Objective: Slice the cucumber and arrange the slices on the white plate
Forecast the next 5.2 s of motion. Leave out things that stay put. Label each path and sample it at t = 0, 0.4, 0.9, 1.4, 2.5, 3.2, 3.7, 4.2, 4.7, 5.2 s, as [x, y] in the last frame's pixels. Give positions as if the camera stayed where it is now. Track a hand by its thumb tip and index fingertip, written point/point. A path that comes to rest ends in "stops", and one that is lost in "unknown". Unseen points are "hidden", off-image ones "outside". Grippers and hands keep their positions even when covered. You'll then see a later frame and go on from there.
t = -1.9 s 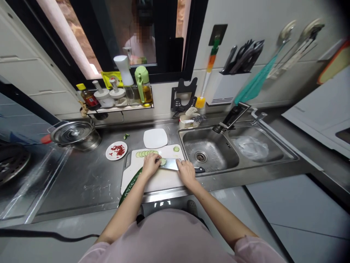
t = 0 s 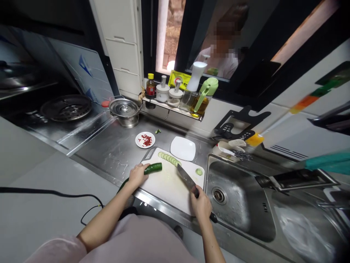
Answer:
kitchen knife with black handle: [189, 183] [189, 182] [189, 183] [190, 183] [192, 183] [179, 183] [169, 187] stops
long dark green cucumber: [138, 175] [123, 157] [120, 156] stops
round cucumber slice: [177, 164] [177, 164] [177, 164] [177, 164] [179, 164] [160, 174] stops
left hand: [146, 174]/[149, 164] [132, 153]/[127, 146] [129, 153]/[123, 146] [143, 153]/[140, 147] [177, 162]/[179, 163] [158, 170]/[160, 169] [155, 170]/[157, 169] stops
right hand: [194, 191]/[196, 186] [194, 190]/[196, 186] [194, 192]/[195, 188] [194, 193]/[195, 190] [194, 191]/[196, 190] [181, 191]/[181, 195] [173, 195]/[174, 198] [173, 195]/[173, 197] [174, 196]/[172, 196] [175, 199]/[172, 196]

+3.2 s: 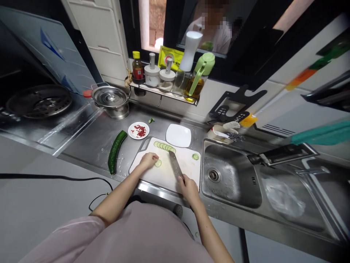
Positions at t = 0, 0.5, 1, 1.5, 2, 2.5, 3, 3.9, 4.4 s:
kitchen knife with black handle: [177, 169] [167, 174] [167, 173] [165, 173] [166, 173] [166, 174] [165, 173] [166, 174] [171, 178]
right hand: [180, 177]/[180, 180] [172, 181]/[173, 184] [173, 181]/[173, 183] [174, 182]/[172, 182] [175, 184]/[172, 182] [174, 185]/[172, 184] [173, 185]/[171, 183] [174, 186]/[171, 185] [177, 188]/[176, 189]

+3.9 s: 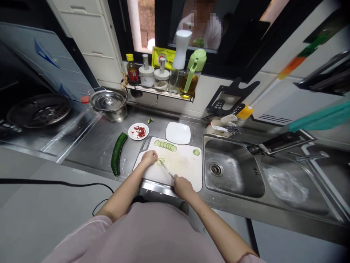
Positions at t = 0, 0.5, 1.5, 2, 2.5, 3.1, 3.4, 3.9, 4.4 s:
kitchen knife with black handle: [168, 172] [174, 175] [180, 172] [183, 172] [188, 172] [189, 173] [188, 172] [177, 172] [174, 173]
round cucumber slice: [160, 161] [161, 162] [152, 148] stops
round cucumber slice: [173, 148] [173, 148] [173, 148] [173, 148] [173, 148] [176, 150] [172, 156] [165, 161] [164, 161]
left hand: [156, 159]/[156, 157] [157, 160]/[157, 158] [149, 147]/[149, 146] [149, 147]/[150, 144] [172, 148]/[173, 145] [172, 148]/[175, 147] [168, 155]/[170, 152] [160, 157]/[162, 156] [159, 157]/[162, 157]
right hand: [177, 183]/[175, 181] [181, 184]/[180, 185] [185, 182]/[184, 184] [187, 181]/[186, 183] [192, 182]/[190, 184] [193, 182]/[191, 184] [191, 181]/[190, 183] [183, 182]/[182, 183] [180, 182]/[179, 183]

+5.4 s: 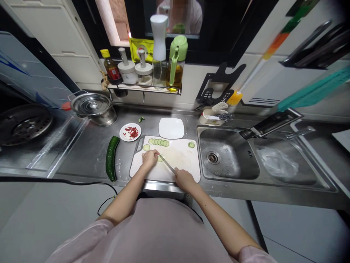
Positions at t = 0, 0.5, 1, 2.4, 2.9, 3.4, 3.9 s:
kitchen knife with black handle: [169, 167] [168, 166] [170, 168] [186, 161] stops
round cucumber slice: [160, 159] [160, 158] [160, 159] [161, 157] [146, 149] stops
left hand: [155, 155]/[158, 155] [155, 155]/[158, 155] [155, 155]/[158, 155] [157, 155]/[159, 154] [143, 148]/[144, 147] [148, 147]/[149, 146] [165, 143]/[165, 140]
right hand: [178, 175]/[175, 174] [177, 175]/[175, 174] [179, 177]/[177, 176] [191, 171]/[191, 172] stops

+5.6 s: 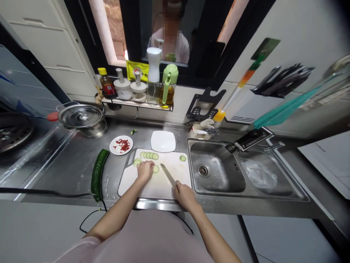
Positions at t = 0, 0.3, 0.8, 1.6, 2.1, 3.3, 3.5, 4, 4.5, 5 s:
kitchen knife with black handle: [170, 178] [164, 179] [163, 178] [163, 179] [165, 182] [175, 176] stops
round cucumber slice: [156, 169] [155, 170] [155, 169] [155, 170] [156, 170] [136, 165] stops
round cucumber slice: [155, 156] [155, 156] [155, 156] [155, 156] [155, 156] [155, 156] [155, 156] [155, 156] [156, 159] [155, 169]
left hand: [151, 166]/[154, 166] [151, 166]/[154, 166] [151, 166]/[154, 166] [151, 166]/[154, 166] [151, 166]/[153, 166] [132, 165]/[133, 163] [132, 165]/[133, 164] [151, 158]/[152, 154] [152, 158]/[154, 157] [151, 167]/[153, 166]
right hand: [176, 186]/[176, 187] [171, 188]/[170, 188] [171, 188]/[169, 187] [171, 188]/[168, 186] [174, 193]/[172, 192] [179, 185]/[178, 185] [178, 185]/[179, 184] [178, 186]/[178, 187] stops

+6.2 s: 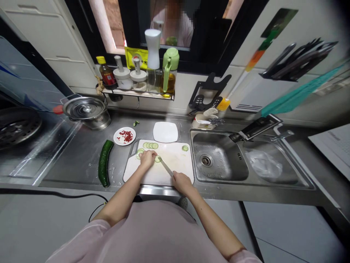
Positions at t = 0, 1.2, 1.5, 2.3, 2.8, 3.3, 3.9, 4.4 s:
kitchen knife with black handle: [167, 169] [165, 166] [165, 166] [171, 172] [179, 162] [177, 161] stops
round cucumber slice: [157, 159] [157, 159] [157, 159] [158, 159] [159, 159] [145, 158] [140, 158] hidden
left hand: [153, 155]/[157, 156] [153, 155]/[157, 156] [153, 155]/[157, 156] [155, 157]/[157, 156] [156, 158]/[158, 156] [143, 158]/[144, 157] [135, 158]/[137, 157] [149, 149]/[150, 146]
right hand: [174, 177]/[173, 177] [174, 175]/[171, 174] [174, 174]/[171, 174] [179, 180]/[178, 180] [183, 170]/[184, 170] stops

